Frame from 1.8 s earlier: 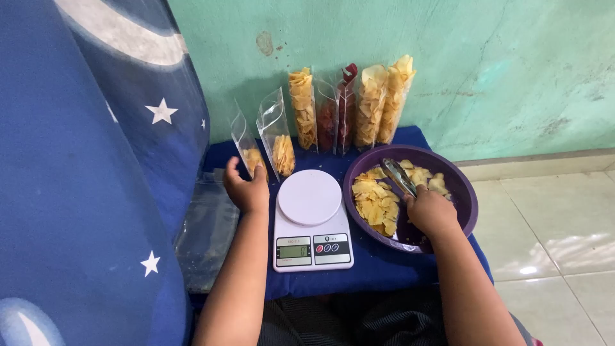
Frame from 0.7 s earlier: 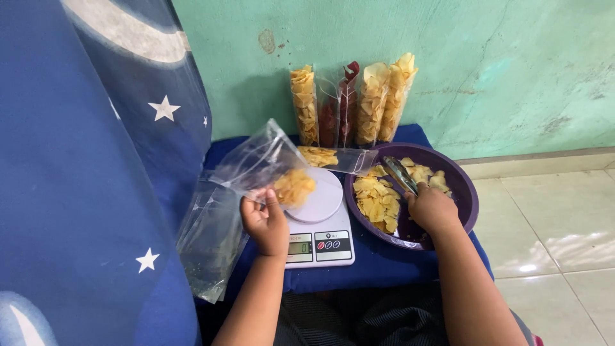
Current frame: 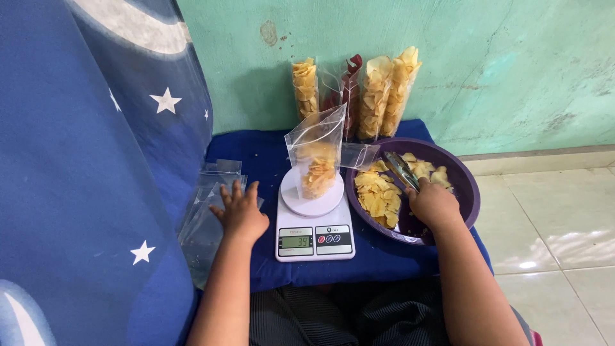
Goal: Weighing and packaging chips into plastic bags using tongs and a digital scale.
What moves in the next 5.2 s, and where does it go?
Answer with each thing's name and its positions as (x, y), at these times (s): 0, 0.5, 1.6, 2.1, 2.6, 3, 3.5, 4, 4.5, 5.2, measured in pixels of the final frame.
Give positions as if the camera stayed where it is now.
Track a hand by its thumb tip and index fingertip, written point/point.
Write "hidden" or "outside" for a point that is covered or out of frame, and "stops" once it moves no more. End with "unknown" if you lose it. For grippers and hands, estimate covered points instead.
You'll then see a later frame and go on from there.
clear zip pouch with chips: (316, 156) (316, 156) (316, 156) (316, 156) (316, 156) (281, 172) (299, 153) stops
clear zip pouch with chips: (354, 156) (354, 156) (332, 145) (256, 122) (255, 123) (254, 128) stops
left hand: (261, 217)/(254, 185) (247, 185)/(228, 167) (289, 154)/(290, 158) (249, 160)/(248, 160) (254, 164)/(248, 155) (275, 185)/(249, 162) (288, 182)/(267, 159) (253, 174)/(263, 176) (256, 178)/(263, 179) (257, 178)/(264, 179)

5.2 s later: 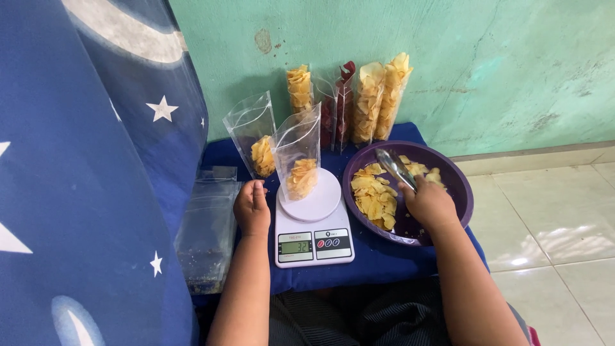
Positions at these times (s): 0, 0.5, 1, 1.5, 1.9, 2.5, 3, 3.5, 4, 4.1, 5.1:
metal tongs: (397, 170) (409, 171) (413, 179) (428, 183) (408, 174) (400, 176) (400, 176) (412, 169) (418, 180) (417, 179) (416, 175)
clear zip pouch with chips: (298, 157) (298, 157) (298, 157) (298, 157) (298, 157) (298, 157) (298, 156) (303, 159) (304, 179) stops
left hand: (256, 184)/(263, 185) (257, 184)/(264, 185) (256, 184)/(263, 185) (257, 184)/(262, 185) (257, 184)/(264, 185) (259, 183)/(265, 185) (306, 194)/(272, 165) (288, 184)/(276, 166) (274, 190)/(266, 172) stops
right hand: (403, 186)/(416, 181) (418, 186)/(429, 188) (423, 194)/(435, 195) (441, 201)/(453, 199) (418, 197)/(427, 191) (409, 195)/(419, 192) (408, 195)/(419, 194) (423, 189)/(431, 170) (437, 185)/(421, 169) (436, 184)/(420, 170) (428, 180)/(424, 167)

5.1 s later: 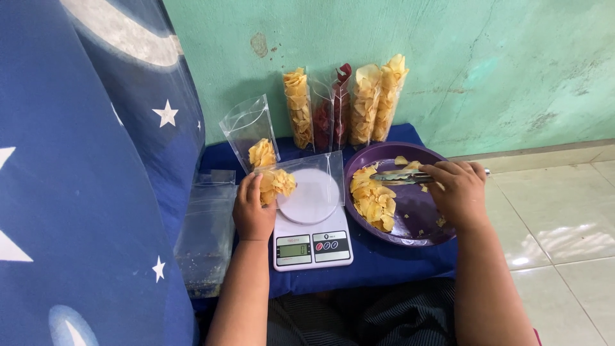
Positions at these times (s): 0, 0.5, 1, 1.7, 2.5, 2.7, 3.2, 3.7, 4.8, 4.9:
metal tongs: (415, 176) (419, 181) (410, 174) (395, 181) (407, 177) (408, 177) (395, 179) (406, 170) (426, 176) (427, 179)
right hand: (426, 181)/(423, 168) (433, 186)/(424, 173) (424, 174)/(416, 166) (407, 177)/(400, 174) (423, 188)/(411, 166) (424, 190)/(411, 167) (410, 183)/(396, 176) (425, 178)/(417, 167) (443, 188)/(431, 167) (445, 191)/(432, 172)

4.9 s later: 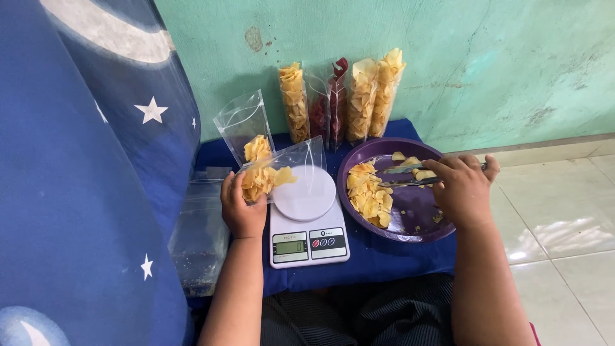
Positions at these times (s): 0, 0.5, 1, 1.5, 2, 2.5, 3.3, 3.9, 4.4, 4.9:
metal tongs: (423, 174) (404, 176) (414, 171) (396, 174) (392, 169) (423, 177) (406, 174) (375, 181) (410, 159) (408, 167)
clear zip pouch with chips: (283, 173) (289, 177) (291, 179) (293, 180) (287, 177) (288, 176) (288, 177) (294, 184) (268, 169) (286, 161)
left hand: (259, 189)/(245, 173) (263, 191)/(249, 173) (264, 192)/(251, 174) (268, 194)/(253, 174) (267, 193)/(250, 173) (265, 192)/(248, 174) (264, 193)/(249, 175) (272, 195)/(257, 175) (275, 189)/(256, 176) (299, 202)/(277, 184)
right hand: (441, 186)/(428, 166) (420, 182)/(409, 171) (425, 178)/(420, 163) (412, 171)/(403, 167) (402, 180)/(401, 160) (442, 191)/(427, 166) (419, 176)/(411, 167) (393, 182)/(380, 170) (415, 175)/(422, 148) (415, 185)/(420, 159)

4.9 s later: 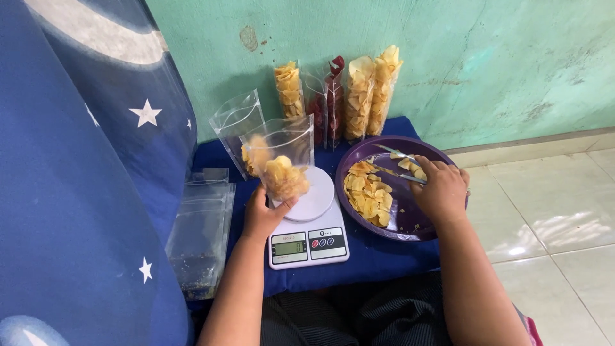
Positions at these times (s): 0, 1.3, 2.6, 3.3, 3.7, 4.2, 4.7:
clear zip pouch with chips: (284, 161) (285, 162) (285, 161) (274, 137) stops
clear zip pouch with chips: (239, 132) (239, 132) (239, 132) (239, 132) (239, 132) (245, 136) (215, 173)
left hand: (297, 202)/(275, 185) (246, 183)/(258, 187) (294, 198)/(274, 186) (279, 167)/(268, 167) (237, 159)/(223, 153) (238, 160)/(238, 160) (214, 176)/(211, 172)
right hand: (413, 184)/(417, 158) (427, 185)/(423, 160) (433, 180)/(421, 159) (423, 184)/(415, 157) (420, 182)/(413, 157) (417, 185)/(410, 161) (417, 187)/(409, 161)

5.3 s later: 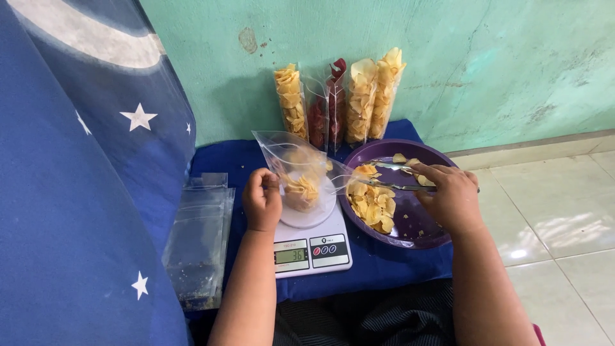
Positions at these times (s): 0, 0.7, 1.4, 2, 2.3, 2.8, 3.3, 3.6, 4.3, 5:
metal tongs: (408, 178) (407, 175) (395, 176) (392, 170) (392, 170) (392, 168) (395, 169) (395, 170) (380, 177) (435, 178)
clear zip pouch with chips: (332, 171) (332, 171) (328, 167) (324, 153) (323, 157) (325, 151) (329, 151) (323, 153) (322, 160) (278, 166)
clear zip pouch with chips: (296, 173) (296, 170) (296, 170) (296, 170) (296, 170) (296, 170) (289, 162) (233, 155) (231, 148) (231, 148)
left hand: (274, 174)/(275, 176) (231, 173)/(245, 175) (245, 172)/(256, 170) (233, 173)/(246, 172) (233, 174)/(246, 172) (271, 184)/(268, 166) (293, 189)/(278, 172) (252, 173)/(231, 172) (315, 181)/(309, 160) (268, 175)/(258, 174)
right hand: (420, 194)/(414, 169) (423, 192)/(414, 167) (400, 187)/(399, 170) (403, 191)/(407, 171) (404, 191)/(408, 171) (402, 189)/(409, 172) (403, 189)/(410, 172) (403, 188)/(409, 171) (386, 191)/(389, 173) (465, 190)/(449, 168)

